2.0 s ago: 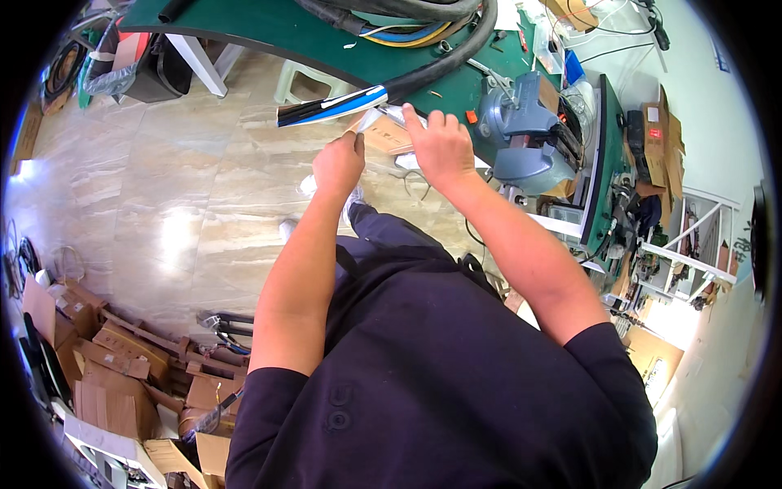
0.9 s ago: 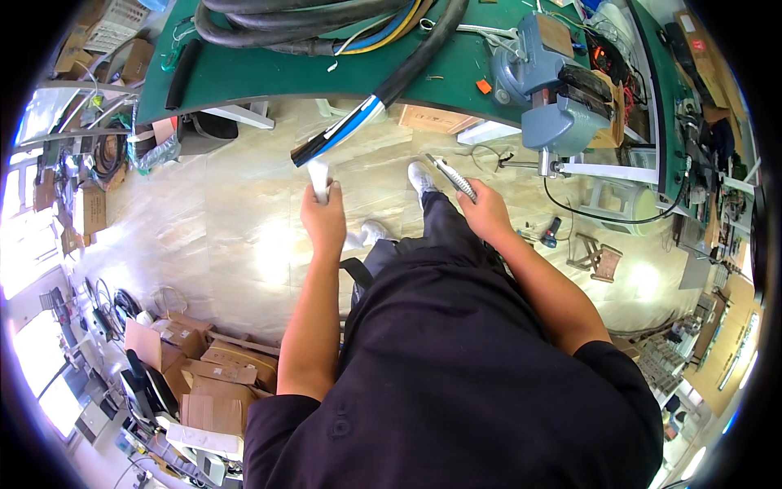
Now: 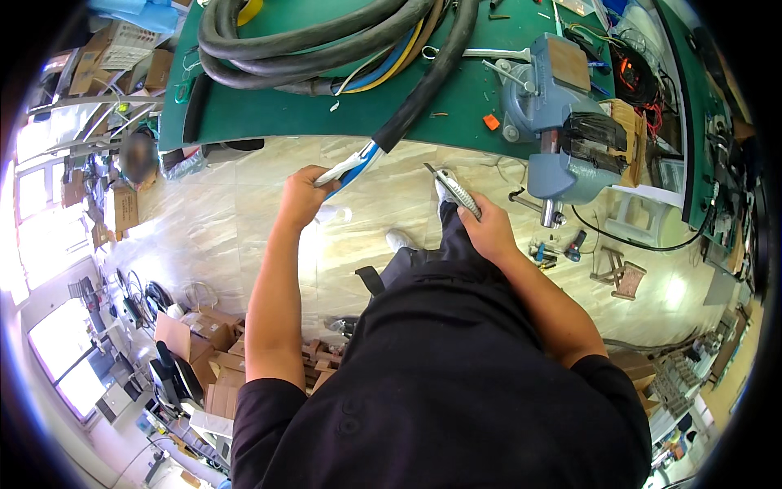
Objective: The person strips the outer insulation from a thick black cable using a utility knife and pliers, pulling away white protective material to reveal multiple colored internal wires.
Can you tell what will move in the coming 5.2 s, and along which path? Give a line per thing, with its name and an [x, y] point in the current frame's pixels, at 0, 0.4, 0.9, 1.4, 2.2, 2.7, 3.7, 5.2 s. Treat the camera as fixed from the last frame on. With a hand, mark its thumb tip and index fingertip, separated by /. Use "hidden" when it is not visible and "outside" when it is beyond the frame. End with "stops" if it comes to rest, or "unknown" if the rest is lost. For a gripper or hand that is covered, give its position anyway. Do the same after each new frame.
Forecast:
silver utility knife: [455, 191] [456, 178] [458, 173] [436, 200] [441, 192] [436, 163] [361, 202] [369, 225]
white cable wrapping strip: [335, 172] [327, 156] [264, 127] [250, 206] [229, 168] [187, 198] [160, 133] [140, 143]
left hand: [336, 184]/[333, 175] [330, 162]/[329, 168] [280, 129]/[286, 134] [262, 209]/[256, 216] [238, 176]/[243, 182] [196, 200]/[204, 205] [161, 130]/[154, 132] [182, 132]/[188, 125]
right hand: [461, 210]/[465, 194] [461, 196]/[465, 180] [457, 191]/[463, 177] [430, 222]/[443, 209] [436, 216]/[445, 202] [425, 192]/[433, 182] [342, 216]/[344, 222] [347, 235]/[350, 237]

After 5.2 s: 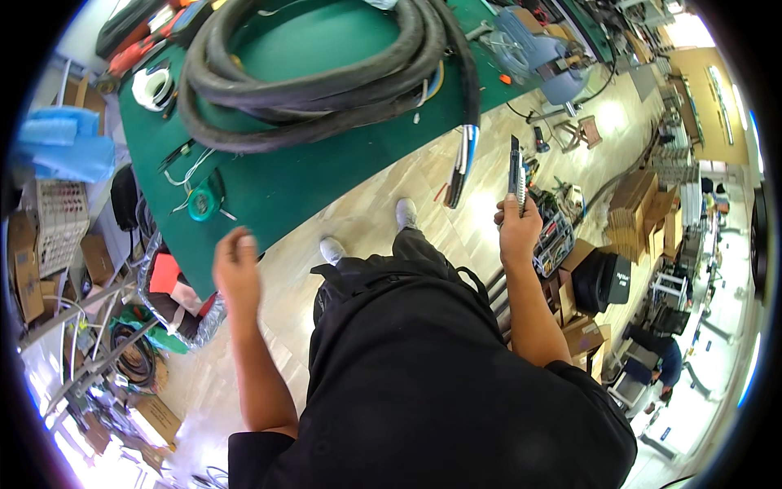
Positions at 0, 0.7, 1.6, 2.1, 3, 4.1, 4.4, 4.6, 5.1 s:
silver utility knife: [517, 176] [527, 167] [529, 168] [507, 169] [485, 148] [486, 130] stops
white filler cord pieces: [462, 152] [462, 152] [467, 135] [465, 139] [458, 134] stops
left hand: [247, 240]/[241, 234] [448, 152]/[437, 147] [465, 142]/[454, 137] [454, 130]/[448, 131] [445, 136]/[439, 135] stops
right hand: [509, 195]/[504, 200] [528, 179]/[522, 182] [529, 181]/[524, 181] [512, 184]/[511, 179] [496, 162]/[496, 149] [503, 141]/[502, 130] stops

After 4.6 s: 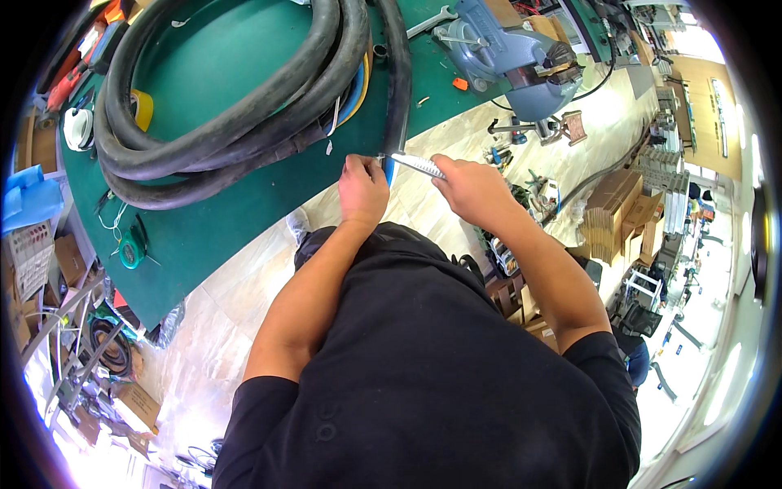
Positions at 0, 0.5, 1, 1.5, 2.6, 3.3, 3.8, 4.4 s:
silver utility knife: [418, 165] [414, 163] [421, 165] [420, 168] [411, 172] [405, 169] [431, 179] [443, 182]
left hand: [375, 163]/[368, 162] [375, 162]/[365, 163] [376, 160]/[367, 158] [380, 158]/[371, 160] [376, 156]/[367, 158] [374, 158]/[366, 161] [386, 169]/[374, 168] [390, 168]/[381, 169]
right hand: [437, 182]/[438, 165] [435, 182]/[436, 165] [438, 181]/[442, 171] [437, 184]/[439, 169] [425, 193]/[436, 187] [420, 189]/[430, 181] [439, 199]/[445, 185] [448, 200]/[452, 185]

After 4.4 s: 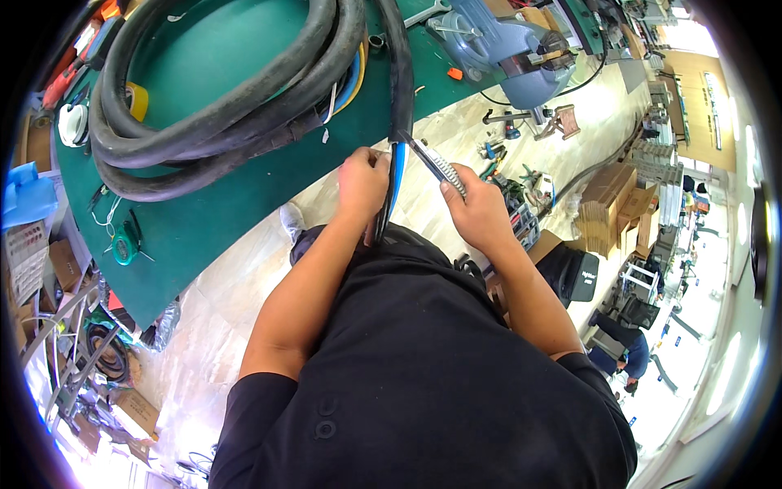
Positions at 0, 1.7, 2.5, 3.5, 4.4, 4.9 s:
silver utility knife: [440, 167] [425, 147] [417, 144] stops
left hand: [386, 157]/[377, 159] [390, 145]/[389, 149] [390, 144]/[391, 145] [390, 145]/[391, 146] [387, 145]/[389, 145] [382, 150]/[384, 151]
right hand: [446, 186]/[449, 171] [440, 160]/[451, 154] [449, 164]/[449, 153] [434, 164]/[448, 159] [441, 167]/[448, 159] [433, 163]/[441, 151]

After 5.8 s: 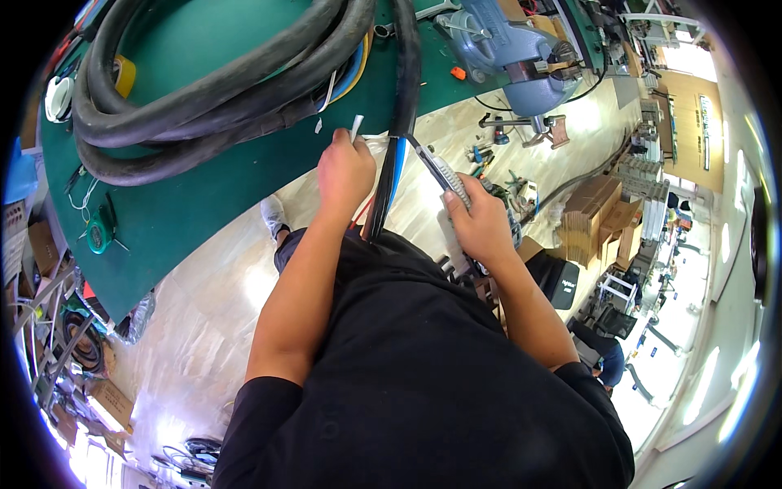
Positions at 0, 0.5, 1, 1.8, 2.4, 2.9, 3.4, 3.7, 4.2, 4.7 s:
silver utility knife: [444, 174] [427, 158] [417, 168] [427, 150] [436, 152] [454, 141] [426, 148] [415, 147] [405, 150] [401, 150]
white filler cord pieces: [356, 130] [369, 157] [346, 179] [310, 186] [387, 149] [383, 155] [394, 165] stops
thick black cable: [403, 117] [403, 118] [400, 124] [392, 122] [389, 118] [383, 121] stops
left hand: [361, 141]/[353, 142] [376, 160]/[371, 161] [388, 151]/[397, 161] [341, 174]/[341, 180] [396, 145]/[407, 157] [393, 150]/[398, 162] [398, 154]/[398, 165] [397, 154]/[397, 160] [395, 157]/[397, 161] [394, 160]/[398, 162]
right hand: [450, 191]/[456, 178] [421, 177]/[423, 176] [401, 187]/[402, 187] [406, 164]/[406, 169] [428, 176]/[423, 178] [456, 160]/[450, 146] [440, 158]/[429, 142] [425, 159]/[418, 141] [416, 163]/[416, 147] [415, 164]/[415, 150]

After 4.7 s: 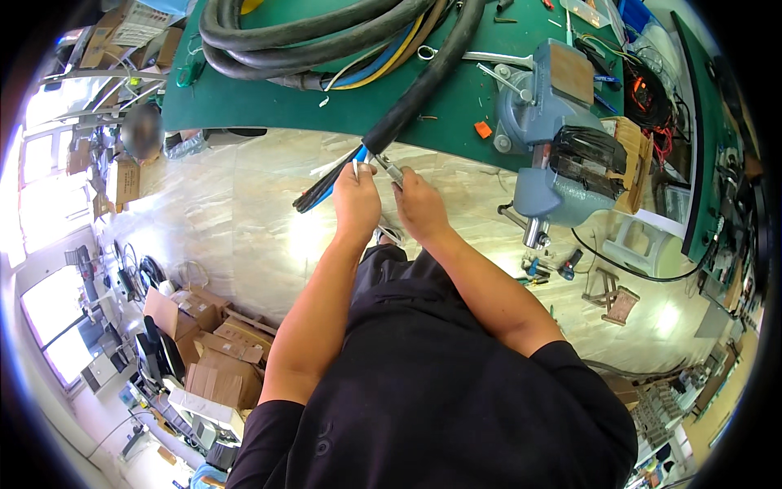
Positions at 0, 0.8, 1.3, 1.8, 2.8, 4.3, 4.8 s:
silver utility knife: [390, 169] [389, 169] [388, 169] [411, 177] [400, 174] [451, 197] [475, 222]
white filler cord pieces: [357, 171] [357, 172] [357, 175] [343, 180] [359, 170] [370, 213] [340, 181]
left hand: [363, 166]/[372, 173] [365, 167]/[374, 173] [366, 167]/[375, 174] [358, 188]/[343, 184] [372, 169]/[374, 172] [362, 173]/[368, 173] [324, 163]/[364, 155]
right hand: [394, 189]/[403, 178] [395, 188]/[406, 181] [395, 187]/[404, 180] [410, 196]/[418, 181] [404, 188]/[414, 179] [443, 212]/[455, 209] [462, 238]/[475, 235]

